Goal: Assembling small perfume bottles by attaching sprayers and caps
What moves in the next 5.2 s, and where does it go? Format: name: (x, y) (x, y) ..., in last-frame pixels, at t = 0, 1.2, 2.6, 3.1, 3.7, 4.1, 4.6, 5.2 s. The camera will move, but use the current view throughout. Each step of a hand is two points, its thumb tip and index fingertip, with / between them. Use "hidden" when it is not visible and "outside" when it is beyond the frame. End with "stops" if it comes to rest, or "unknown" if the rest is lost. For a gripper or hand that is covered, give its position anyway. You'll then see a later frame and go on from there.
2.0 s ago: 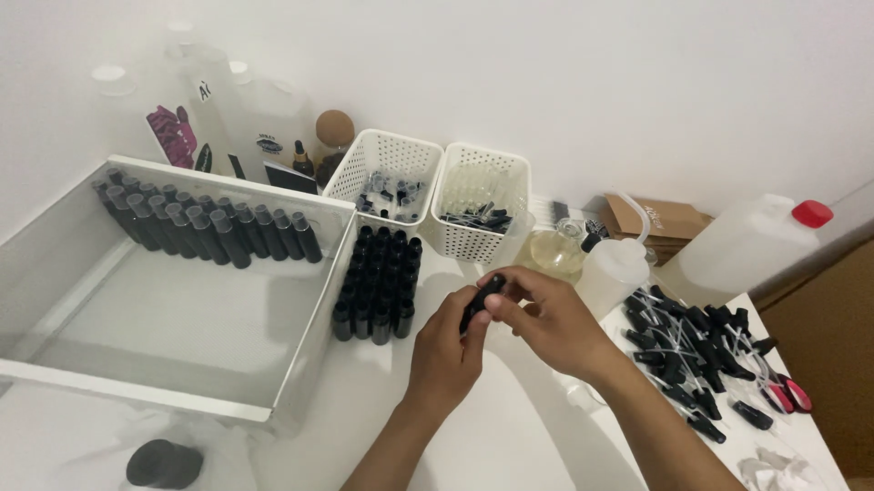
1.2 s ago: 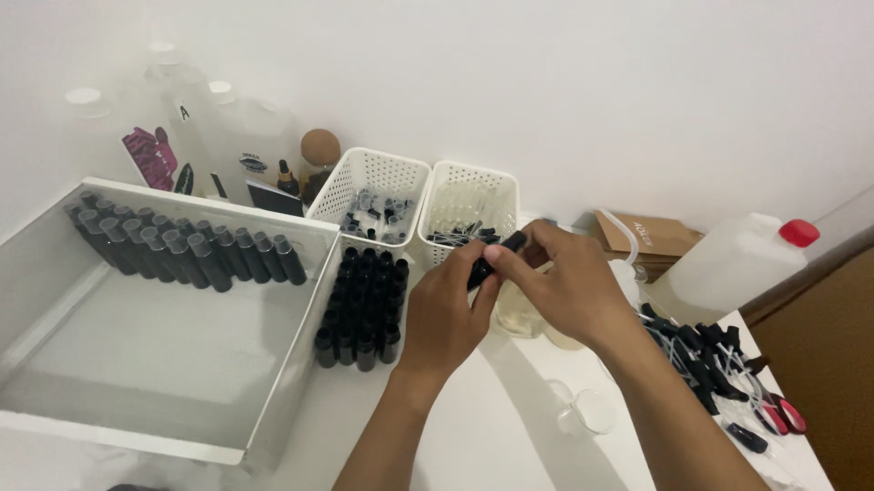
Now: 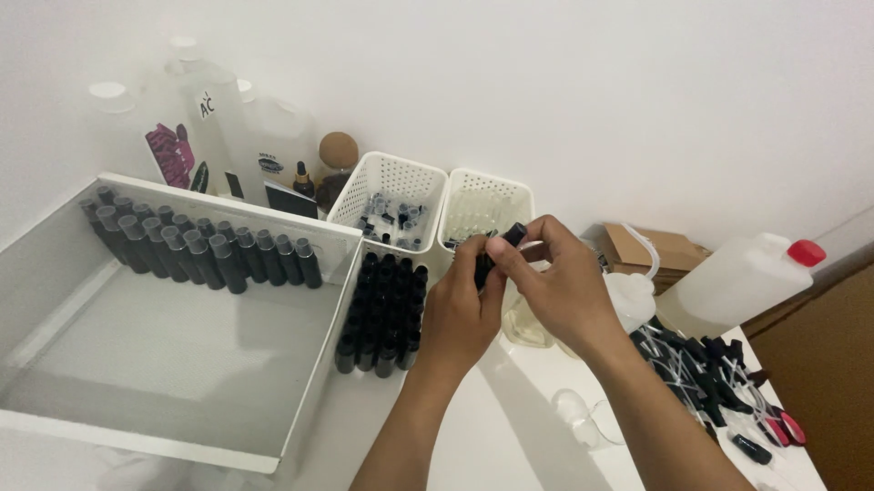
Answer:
small black spray bottle: (496, 256) (499, 260) (499, 245) (550, 263) (554, 267) (535, 271) (499, 274) (521, 304)
left hand: (499, 266)/(488, 240) (488, 258)/(516, 267) (497, 261)/(486, 230) (405, 183)/(404, 186) (380, 208)/(378, 203) (381, 203)/(385, 193) (444, 203)/(454, 208) (536, 289)/(544, 271)
right hand: (491, 242)/(511, 246) (506, 245)/(488, 243) (506, 246)/(487, 227) (577, 249)/(535, 221) (571, 266)/(555, 218) (553, 271)/(536, 225) (510, 279)/(500, 243) (532, 268)/(489, 289)

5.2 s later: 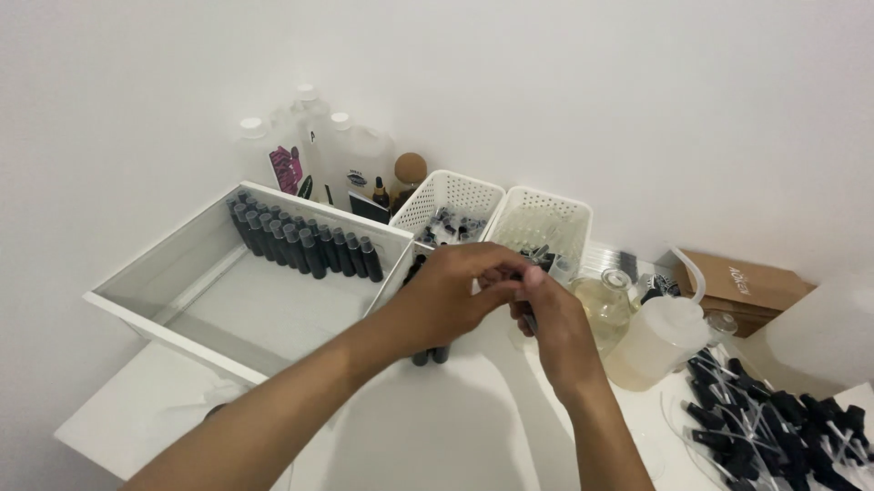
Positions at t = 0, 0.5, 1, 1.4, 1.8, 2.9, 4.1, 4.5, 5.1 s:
small black spray bottle: (526, 307) (470, 275) (414, 242) (329, 262) stops
small clear cap: hidden hidden (401, 209) (322, 245) (323, 242) stops
clear glass bottle of yellowish liquid: (601, 310) (601, 310) (601, 310) (601, 310) (601, 310) (601, 310) (587, 333) (586, 336) (622, 335)
translucent measuring cylinder: (563, 270) (563, 270) (563, 270) (563, 270) (563, 270) (563, 270) (509, 301) (506, 305) (514, 300)
left hand: (529, 290)/(539, 273) (535, 314)/(540, 281) (402, 230)/(413, 198) (325, 255)/(330, 243) (312, 255)/(329, 240) (536, 350)/(525, 310) (524, 353)/(523, 327) (522, 354)/(522, 325) (531, 359)/(527, 330)
right hand: (537, 273)/(502, 291) (522, 287)/(497, 309) (569, 261)/(537, 247) (617, 261)/(572, 251) (660, 258)/(605, 249) (620, 310)/(662, 261) (552, 344)/(631, 317) (545, 342)/(623, 310) (599, 343)/(656, 288)

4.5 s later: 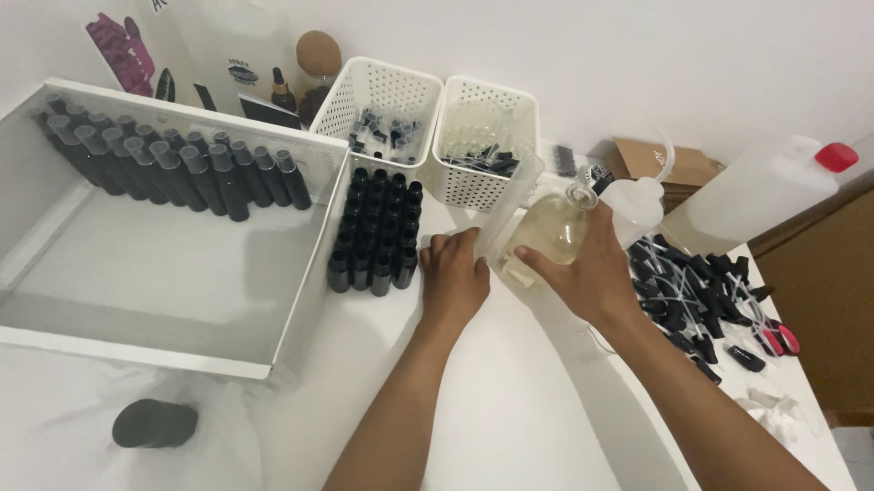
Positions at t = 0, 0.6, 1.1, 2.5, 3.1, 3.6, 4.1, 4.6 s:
clear glass bottle of yellowish liquid: (552, 233) (588, 219) (568, 223) (587, 224) (597, 225) stops
right hand: (517, 246)/(586, 200) (579, 237)/(638, 171) (558, 248)/(580, 171) (573, 243)/(575, 158) stops

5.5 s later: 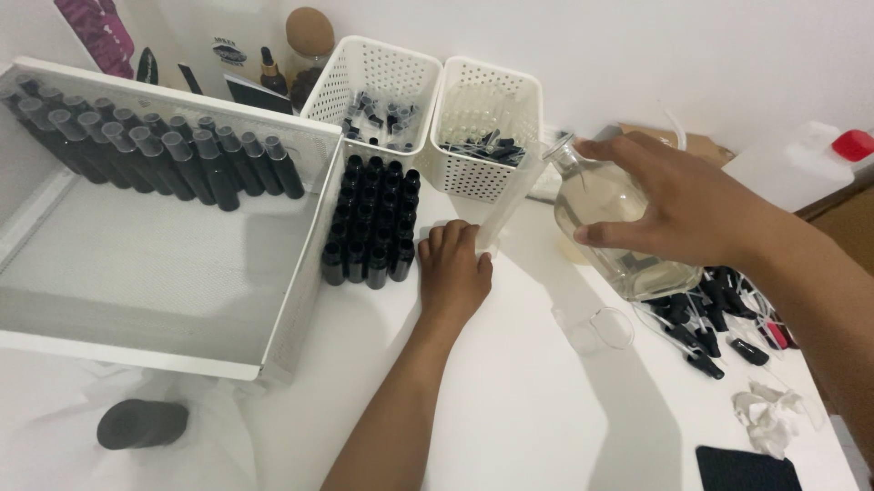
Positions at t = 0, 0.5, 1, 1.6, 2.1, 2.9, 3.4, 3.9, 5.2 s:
clear glass bottle of yellowish liquid: (619, 222) (619, 222) (620, 222) (621, 222) (621, 222) (622, 222) (615, 222) (571, 219) (570, 204)
right hand: (584, 236)/(581, 147) (587, 237)/(581, 146) (584, 238)/(580, 146) (585, 237)/(581, 147) (583, 237)/(580, 145) (583, 236)/(580, 145) (583, 239)/(585, 150) (554, 244)/(576, 169) (605, 250)/(619, 227)

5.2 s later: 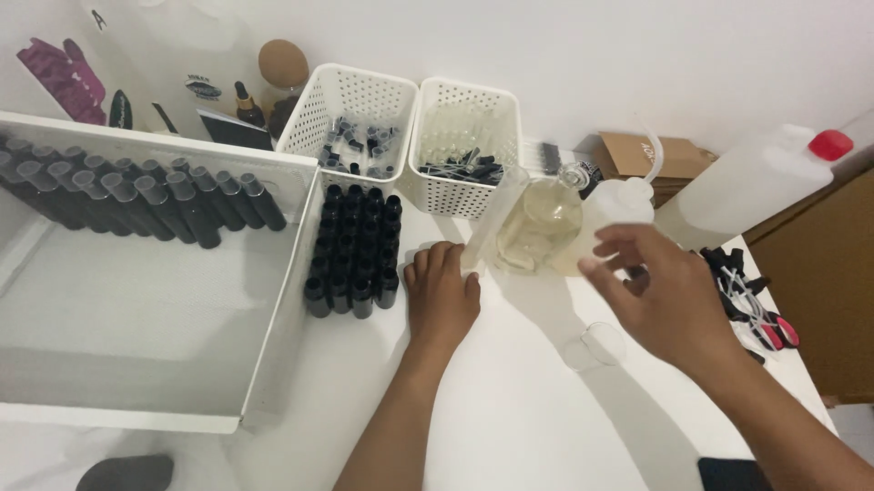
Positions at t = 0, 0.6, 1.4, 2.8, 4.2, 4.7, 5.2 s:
translucent measuring cylinder: (493, 218) (495, 222) (520, 218) (613, 248) (627, 240) (639, 235) (642, 232)
small clear glass beaker: (595, 346) (548, 285) (461, 248) (488, 258) stops
left hand: (473, 279)/(463, 250) (511, 303)/(475, 244) (481, 263)/(446, 235) (505, 276)/(473, 250) stops
right hand: (586, 268)/(599, 243) (555, 302)/(563, 250) (524, 204)/(538, 190) (567, 237)/(549, 224) (564, 235)/(553, 230) (567, 232)/(550, 218) (569, 229)/(553, 220)

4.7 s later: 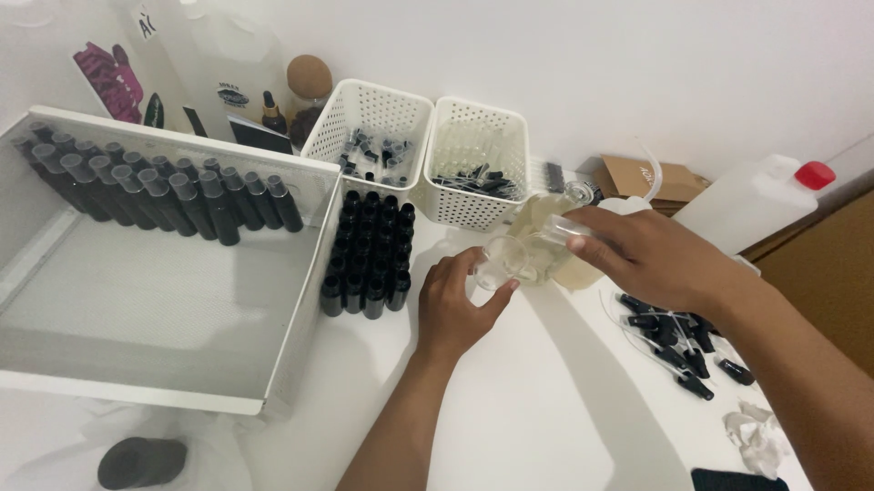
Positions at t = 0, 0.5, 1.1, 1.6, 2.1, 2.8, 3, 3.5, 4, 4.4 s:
translucent measuring cylinder: (639, 247) (642, 244) (646, 241) (648, 240) (623, 267) (514, 221) (511, 214) stops
small clear glass beaker: (497, 263) (497, 263) (497, 263) (497, 265) (497, 267) (473, 263) (476, 264) (494, 265) (574, 246) (570, 254)
left hand: (512, 283)/(482, 255) (512, 283)/(481, 254) (512, 284)/(480, 256) (512, 285)/(482, 255) (509, 285)/(483, 250) (495, 281)/(463, 246) (494, 280)/(466, 250) (510, 287)/(481, 255) (502, 284)/(504, 249) (381, 310)/(378, 285)
right hand: (574, 240)/(557, 229) (575, 238)/(560, 230) (577, 238)/(563, 228) (574, 236)/(562, 225) (546, 266)/(547, 250) (529, 211)/(541, 192) (521, 207)/(539, 180) (514, 272)/(537, 212) (556, 266)/(584, 217) (561, 277)/(570, 234)

